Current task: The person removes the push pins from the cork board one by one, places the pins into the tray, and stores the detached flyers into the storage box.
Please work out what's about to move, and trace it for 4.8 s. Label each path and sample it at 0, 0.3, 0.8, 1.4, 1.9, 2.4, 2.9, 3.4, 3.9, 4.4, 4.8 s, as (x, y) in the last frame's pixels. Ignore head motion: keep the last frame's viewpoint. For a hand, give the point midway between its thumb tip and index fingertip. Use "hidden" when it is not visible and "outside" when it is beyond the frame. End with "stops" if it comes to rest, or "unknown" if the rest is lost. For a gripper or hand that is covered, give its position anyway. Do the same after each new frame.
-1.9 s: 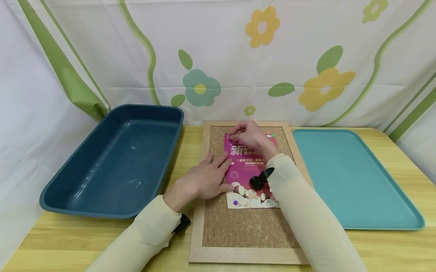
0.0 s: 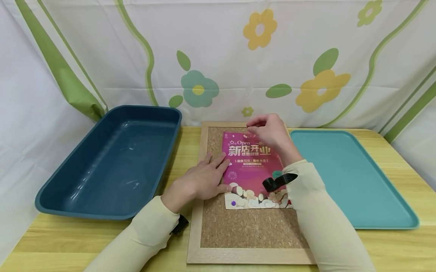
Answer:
purple push pin: (247, 126) (251, 127) (258, 125) (268, 124) (286, 122) (294, 123) (299, 124) (303, 127) (305, 131) (306, 138) (305, 139)
right hand: (249, 126) (252, 126) (259, 125) (269, 124) (285, 122) (294, 122) (299, 123) (302, 126) (307, 130) (307, 136) (306, 138)

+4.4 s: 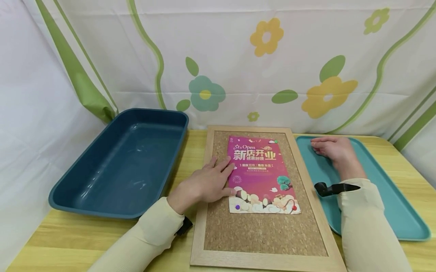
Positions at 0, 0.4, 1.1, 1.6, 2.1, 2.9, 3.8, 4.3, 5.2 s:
right hand: (312, 142) (311, 143) (310, 144) (310, 143) (311, 143) (313, 142) (294, 133) (283, 135) (280, 139)

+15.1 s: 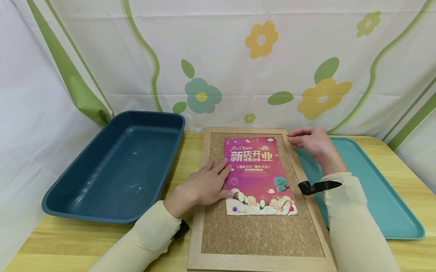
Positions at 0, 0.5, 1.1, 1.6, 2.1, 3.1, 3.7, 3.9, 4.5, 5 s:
green push pin: (288, 137) (294, 136) (303, 137) (309, 143) (309, 146) stops
right hand: (289, 136) (295, 136) (302, 137) (310, 143) stops

